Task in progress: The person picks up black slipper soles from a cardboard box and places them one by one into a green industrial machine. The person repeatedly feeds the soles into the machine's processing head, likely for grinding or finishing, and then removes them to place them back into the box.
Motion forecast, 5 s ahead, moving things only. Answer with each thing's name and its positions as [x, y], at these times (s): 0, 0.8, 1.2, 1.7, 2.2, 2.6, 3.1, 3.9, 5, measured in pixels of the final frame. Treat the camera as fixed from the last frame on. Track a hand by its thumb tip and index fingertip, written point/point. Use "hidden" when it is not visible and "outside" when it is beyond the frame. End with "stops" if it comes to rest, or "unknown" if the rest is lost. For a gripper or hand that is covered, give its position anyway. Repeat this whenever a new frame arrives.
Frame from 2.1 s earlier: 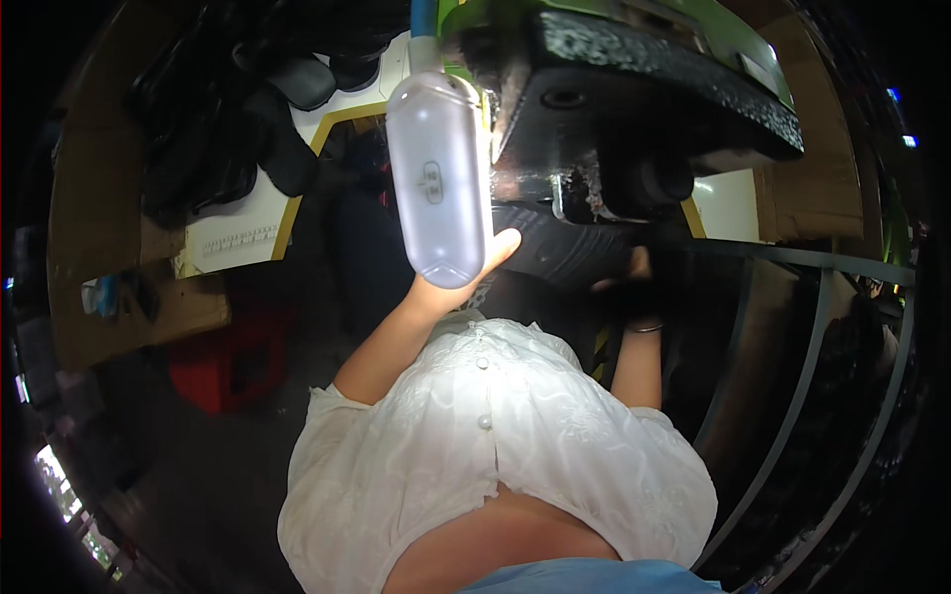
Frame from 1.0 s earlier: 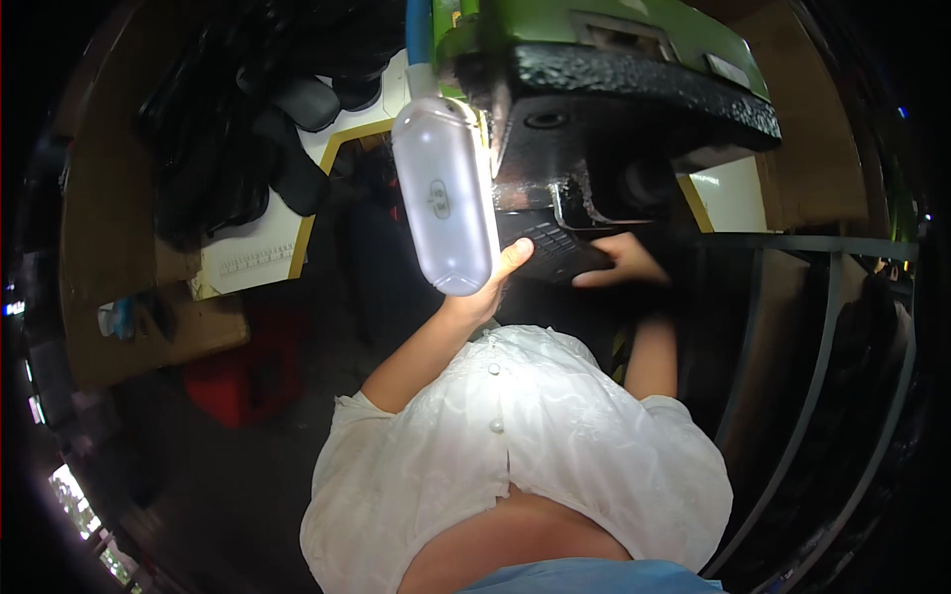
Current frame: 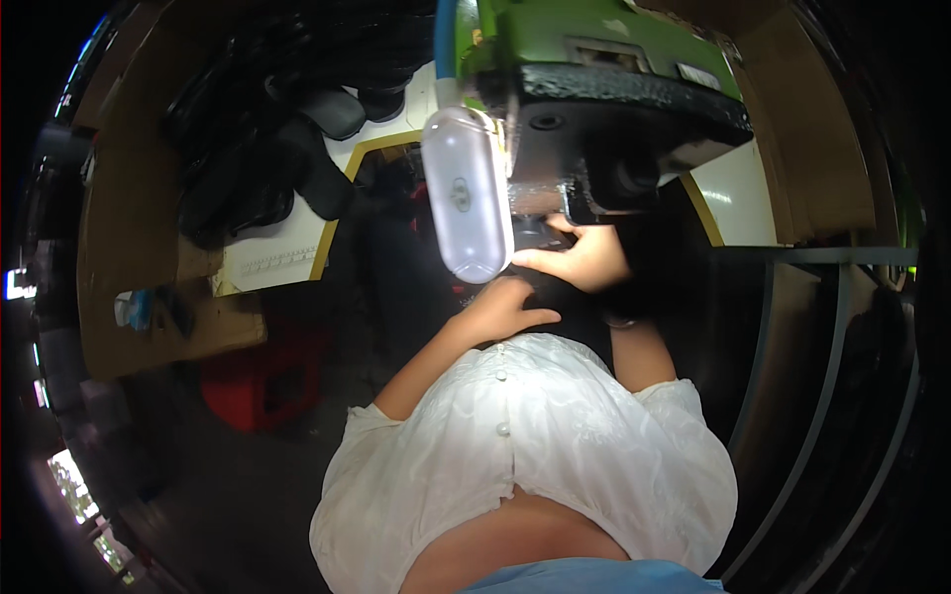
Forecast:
black slipper sole: [315, 172] [535, 272] [555, 274] [534, 247] [546, 267] [529, 253] [558, 256] [518, 248] hidden
left hand: [548, 322]/[540, 296] [525, 288]/[513, 258] [538, 252]/[538, 240] [455, 247]/[449, 232] [547, 259]/[537, 234] [513, 247]/[501, 240] [568, 244]/[565, 231] [443, 271]/[437, 251] [360, 197]/[351, 186]
right hand: [525, 263]/[539, 222] [526, 312]/[519, 279] [569, 318]/[566, 282] [577, 250]/[582, 214] [548, 243]/[552, 208] [559, 242]/[554, 238] [548, 283]/[549, 235] [540, 247]/[547, 207] [595, 200]/[595, 180]

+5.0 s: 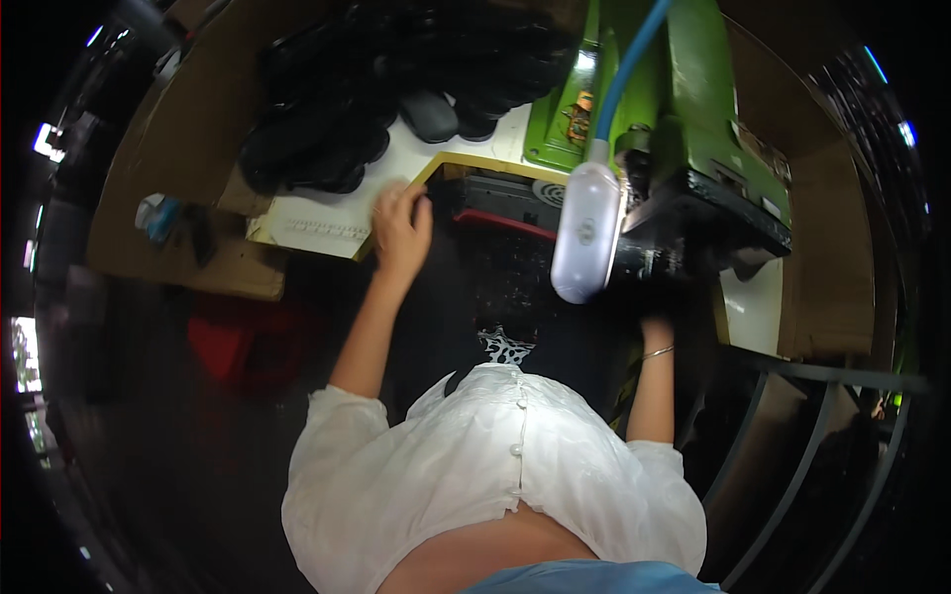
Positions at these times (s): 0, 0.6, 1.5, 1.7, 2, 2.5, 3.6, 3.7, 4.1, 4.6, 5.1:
black slipper sole: [309, 163] [348, 172] [592, 327] [615, 317] [579, 309] [605, 325] [586, 302] [609, 311] [579, 294] [558, 313] [775, 228]
left hand: [424, 202]/[419, 189] [412, 194]/[405, 197] [585, 311]/[588, 299] [568, 303]/[568, 290] [526, 289]/[525, 268] [573, 302]/[571, 289] [589, 305]/[586, 280] [584, 296]/[577, 273] [526, 275]/[516, 254] [536, 352]/[533, 329] [508, 287]/[504, 272]
right hand: [628, 272]/[632, 254] [571, 318]/[578, 294] [576, 371]/[578, 345] [643, 349]/[643, 319] [576, 345]/[576, 326] [613, 367]/[616, 339] [584, 321]/[587, 295] [628, 340]/[631, 326] [627, 302]/[635, 278] [557, 296]/[574, 264] [760, 255]/[771, 245]

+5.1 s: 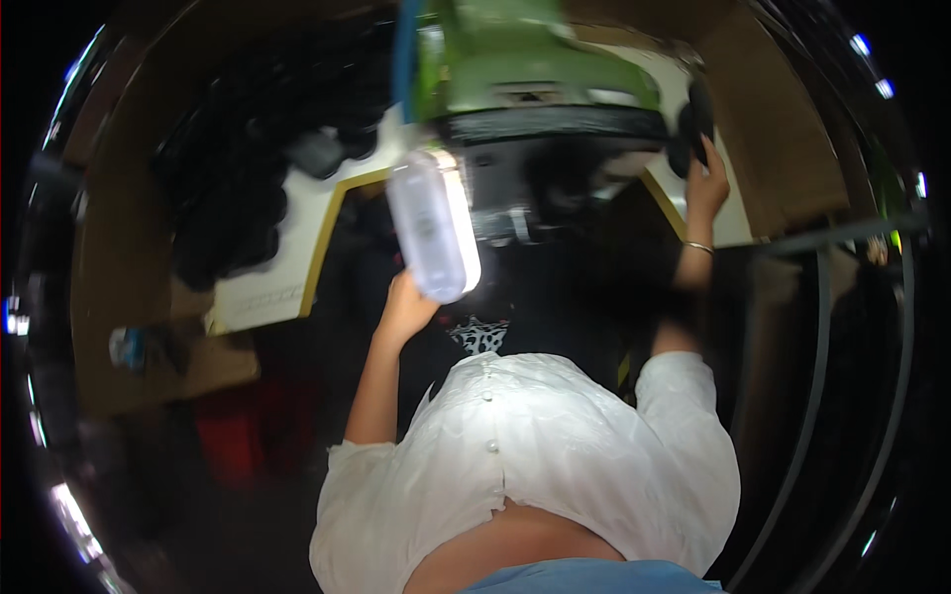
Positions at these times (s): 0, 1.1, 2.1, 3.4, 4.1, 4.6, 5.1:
black slipper sole: hidden [531, 286] [488, 283] [486, 291] hidden hidden hidden
black slipper sole: hidden hidden hidden hidden [236, 234] [480, 308] [522, 289]
left hand: [450, 283]/[442, 269] [541, 266]/[535, 257] [449, 300]/[438, 286] [472, 320]/[464, 296] [293, 240]/[277, 228] [466, 314]/[456, 289] [522, 279]/[520, 264]
right hand: [696, 151]/[704, 137] [493, 337]/[491, 303] [495, 272]/[499, 255] [490, 277]/[496, 217] [570, 188]/[576, 173] [486, 312]/[484, 274] [526, 333]/[523, 309]

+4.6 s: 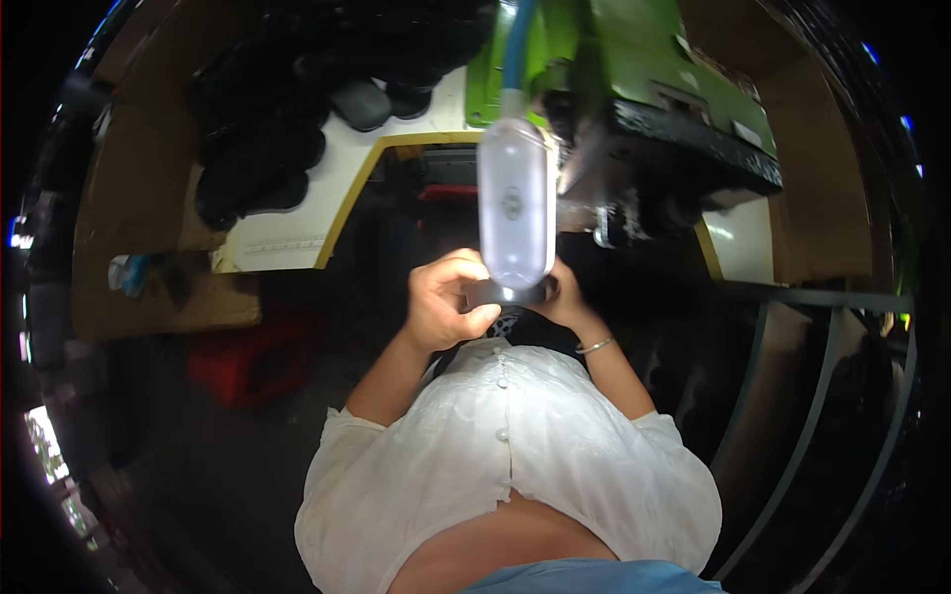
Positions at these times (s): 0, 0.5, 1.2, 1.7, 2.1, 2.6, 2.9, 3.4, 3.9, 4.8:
black slipper sole: [508, 293] [554, 282] [523, 260] [550, 271] [596, 267] [514, 263] [533, 270] [670, 109] [664, 110] hidden
left hand: [500, 297]/[496, 270] [560, 274]/[560, 258] [474, 284]/[470, 261] [563, 270]/[561, 248] [532, 261]/[522, 245] [444, 263]/[436, 248] [536, 338]/[528, 322] [510, 308]/[506, 293] [394, 204]/[379, 186] [271, 167]/[243, 146]
right hand: [510, 297]/[515, 258] [546, 326]/[548, 301] [558, 268]/[559, 245] [551, 286]/[551, 254] [654, 260]/[663, 232] [532, 259]/[549, 215] [527, 275]/[532, 240] [680, 131]/[695, 129] [635, 166]/[655, 142] [592, 236]/[602, 223]

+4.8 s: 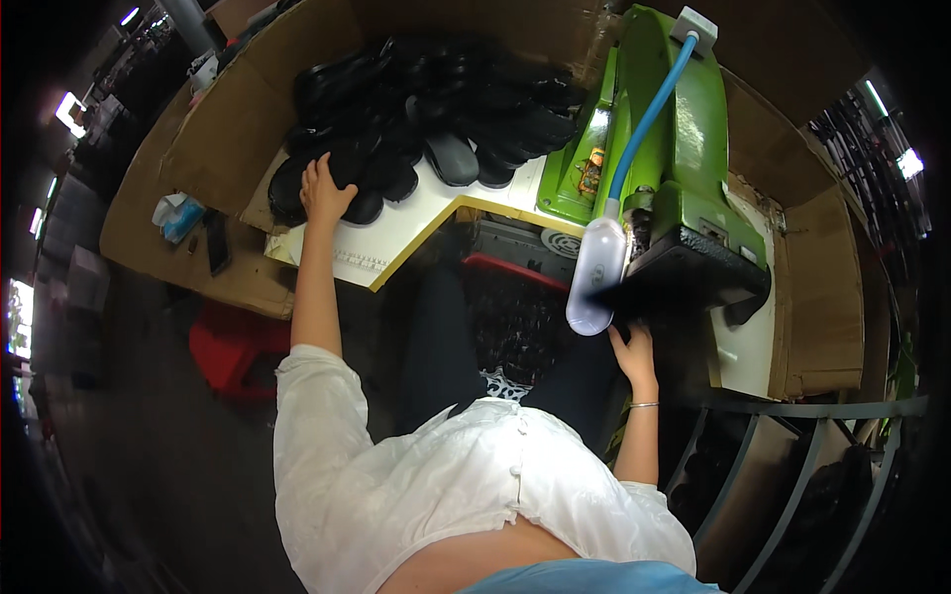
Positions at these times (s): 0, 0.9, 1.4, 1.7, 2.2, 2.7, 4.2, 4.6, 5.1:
black slipper sole: [324, 175] [585, 359] [602, 366] [591, 344] [565, 339] [588, 358] hidden hidden hidden
black slipper sole: hidden hidden hidden hidden hidden hidden hidden [350, 173] [585, 356]
left hand: [347, 185]/[328, 154] [595, 363]/[592, 345] [579, 344]/[579, 335] [555, 327]/[551, 309] [521, 357]/[527, 334] [574, 339]/[570, 318] [509, 303]/[508, 287] [400, 190]/[394, 177] [598, 365]/[603, 345]
right hand: [613, 329]/[623, 320] [531, 390]/[542, 361] [619, 402]/[623, 380] [649, 351]/[654, 334] [576, 334]/[588, 314] [606, 393]/[609, 378] [664, 273]/[670, 256] [588, 329]/[590, 323] [526, 385]/[531, 364]

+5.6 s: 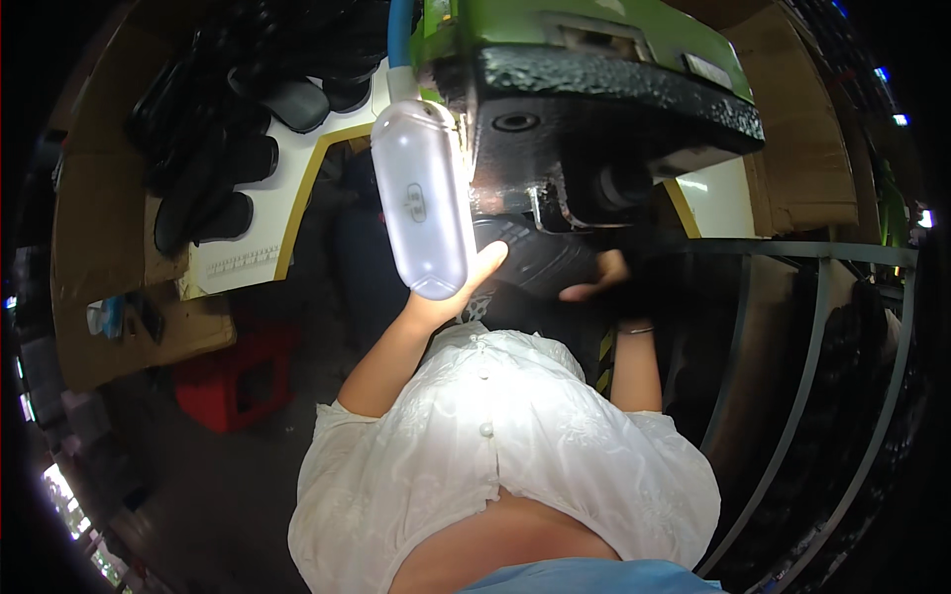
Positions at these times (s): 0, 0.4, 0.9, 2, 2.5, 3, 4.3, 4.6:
black slipper sole: [535, 257] [491, 249] [499, 245] [462, 252] [555, 129] [612, 61] stops
left hand: [485, 249]/[483, 242] [420, 248]/[415, 228] [514, 258]/[505, 220] [421, 268]/[414, 246] outside unknown
right hand: [568, 293]/[564, 270] [546, 260]/[539, 239] [496, 235]/[494, 210] [478, 246]/[498, 178] [653, 83]/[671, 69] [605, 111]/[607, 85] stops

